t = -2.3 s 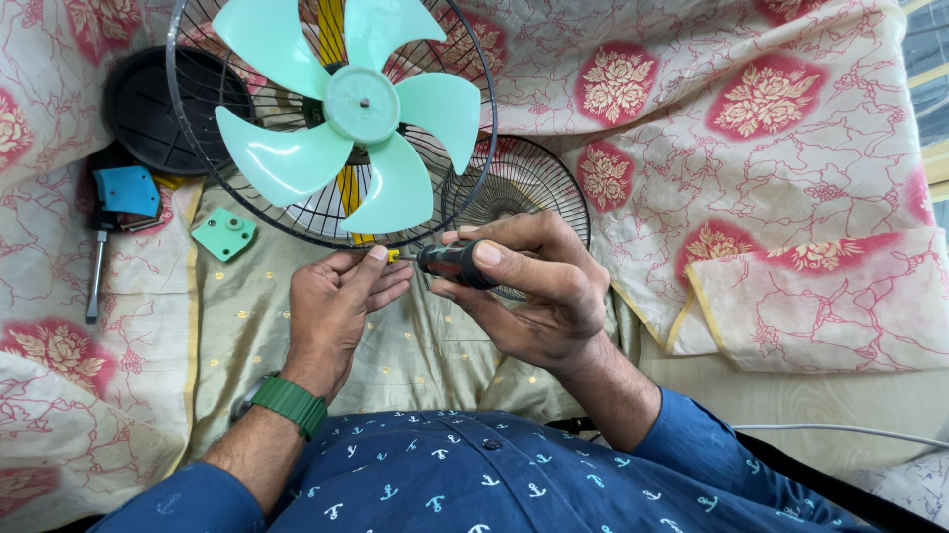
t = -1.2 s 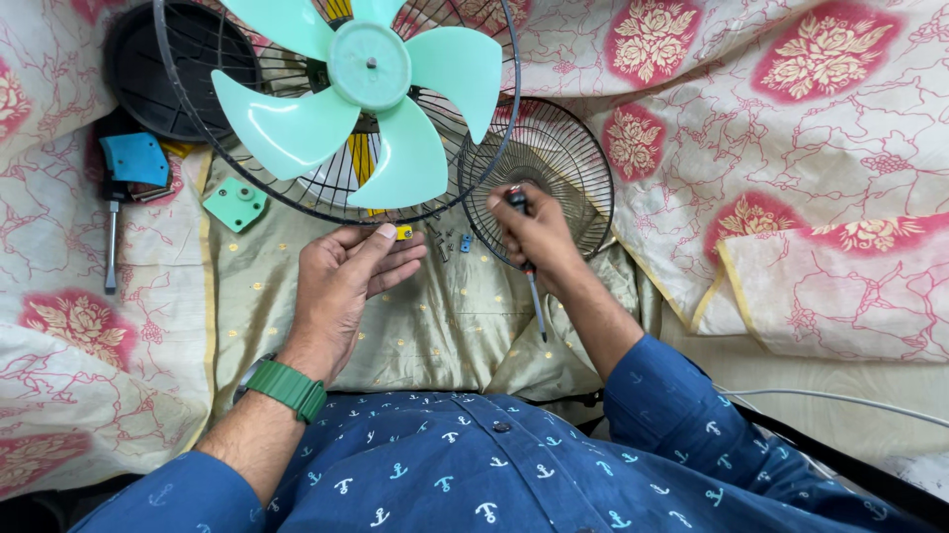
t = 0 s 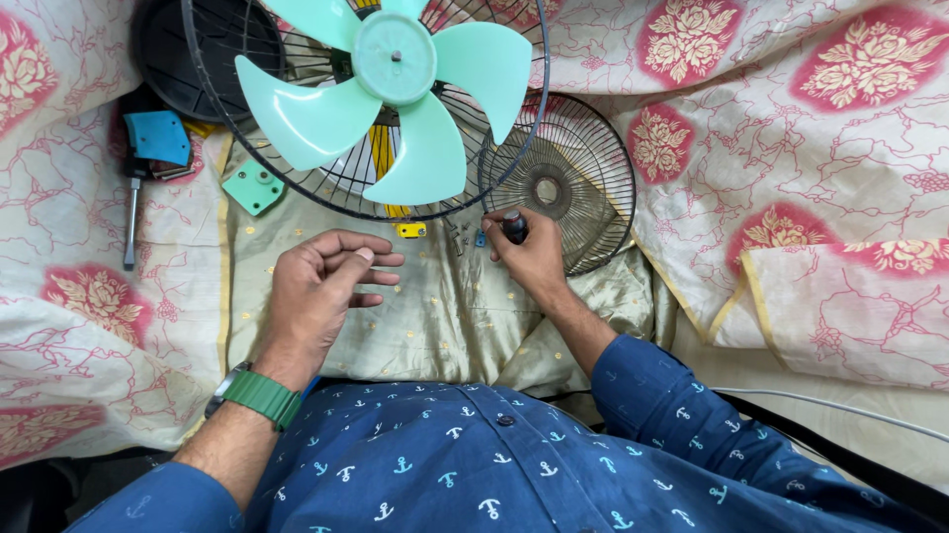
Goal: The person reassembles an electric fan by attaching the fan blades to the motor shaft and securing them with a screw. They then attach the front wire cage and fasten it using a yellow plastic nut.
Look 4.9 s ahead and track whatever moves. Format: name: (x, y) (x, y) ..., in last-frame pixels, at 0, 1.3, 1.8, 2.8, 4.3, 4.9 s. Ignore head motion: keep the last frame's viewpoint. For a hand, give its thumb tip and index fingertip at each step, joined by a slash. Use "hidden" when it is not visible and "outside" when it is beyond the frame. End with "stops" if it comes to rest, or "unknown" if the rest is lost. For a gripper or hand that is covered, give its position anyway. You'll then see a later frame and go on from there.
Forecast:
black and red screwdriver: (513, 230) (458, 234) (445, 234) (464, 258) (460, 247) (471, 239)
left hand: (367, 247)/(386, 248) (387, 237)/(392, 236) (395, 232)/(392, 234) (403, 229)/(393, 237) (404, 221)/(398, 206) (392, 220)/(385, 202)
right hand: (488, 225)/(487, 223) (450, 236)/(454, 213) (445, 243)/(446, 221) (442, 256)/(442, 237) (417, 232)/(416, 203) (424, 222)/(430, 200)

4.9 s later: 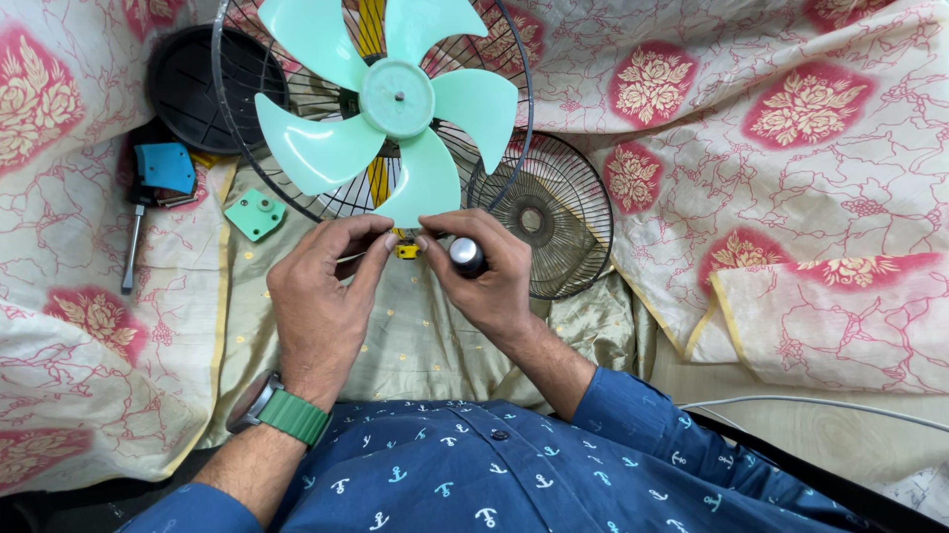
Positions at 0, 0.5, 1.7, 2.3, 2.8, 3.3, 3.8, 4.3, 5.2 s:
black and red screwdriver: (467, 258) (475, 254) (464, 255) (493, 218) (536, 207) (502, 232) (483, 232) (465, 249) (453, 255)
left hand: (393, 241)/(387, 224) (399, 258)/(398, 237) (398, 266)/(395, 244) (401, 264)/(396, 241) (405, 268)/(401, 248) (399, 263)/(399, 245) (400, 265)/(399, 246) stops
right hand: (422, 242)/(428, 222) (430, 242)/(436, 228) (419, 252)/(425, 225) (499, 213)/(488, 163) (555, 213)/(612, 158) (517, 250)/(578, 203) (493, 246)/(557, 206) (453, 268)/(515, 217) (454, 269)/(493, 236)

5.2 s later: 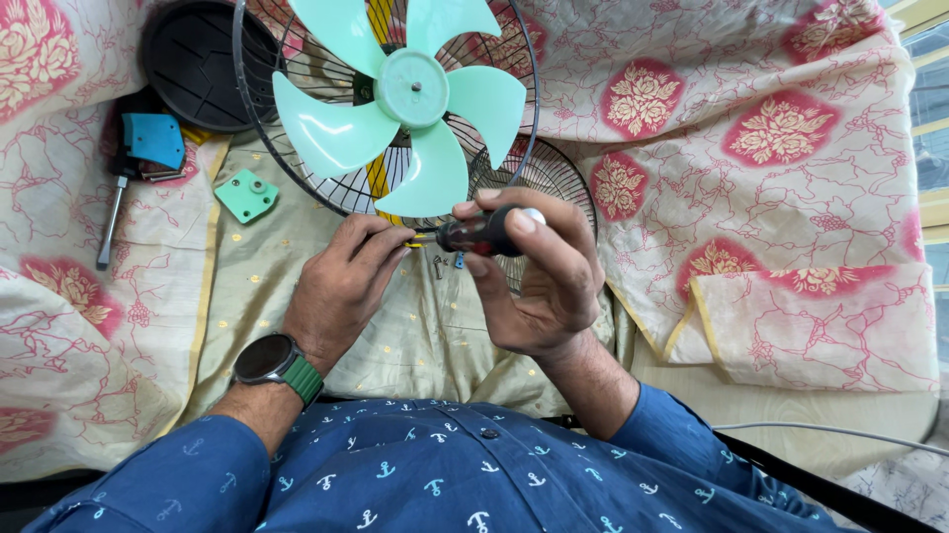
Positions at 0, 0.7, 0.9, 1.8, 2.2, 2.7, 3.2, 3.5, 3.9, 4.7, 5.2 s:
black and red screwdriver: (472, 234) (468, 230) (467, 235) (469, 223) (473, 226) (467, 227) (464, 229) (471, 230) (474, 227) (485, 218) (489, 219)
right hand: (467, 250)/(516, 214) (474, 246)/(504, 215) (444, 249)/(486, 220) (437, 243)/(476, 205) (440, 244)/(479, 214) (446, 241)/(477, 207) (434, 250)/(474, 213) (448, 246)/(483, 216) (459, 248)/(486, 218) (446, 235)/(497, 197) (455, 236)/(499, 198)

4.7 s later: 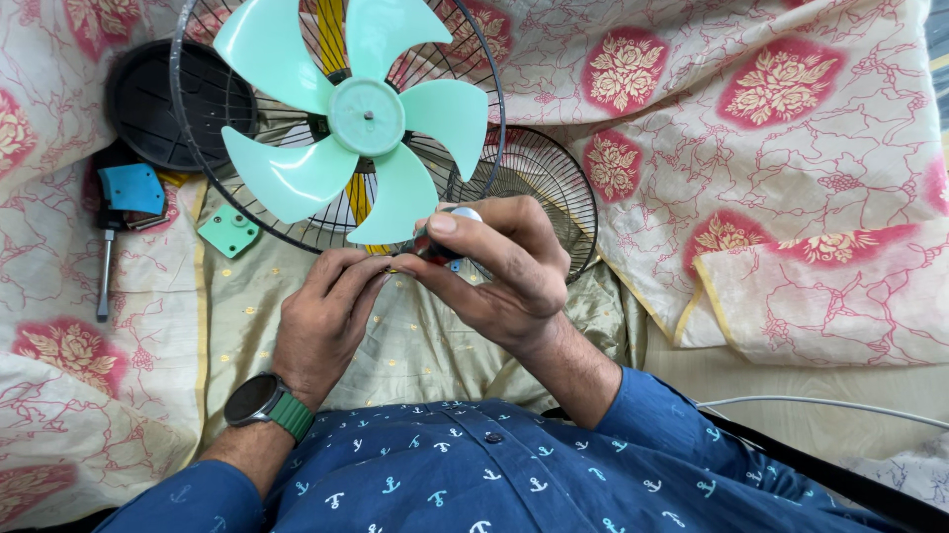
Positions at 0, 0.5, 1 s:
right hand: (406, 260)/(442, 220) (412, 261)/(442, 221) (417, 283)/(434, 217)

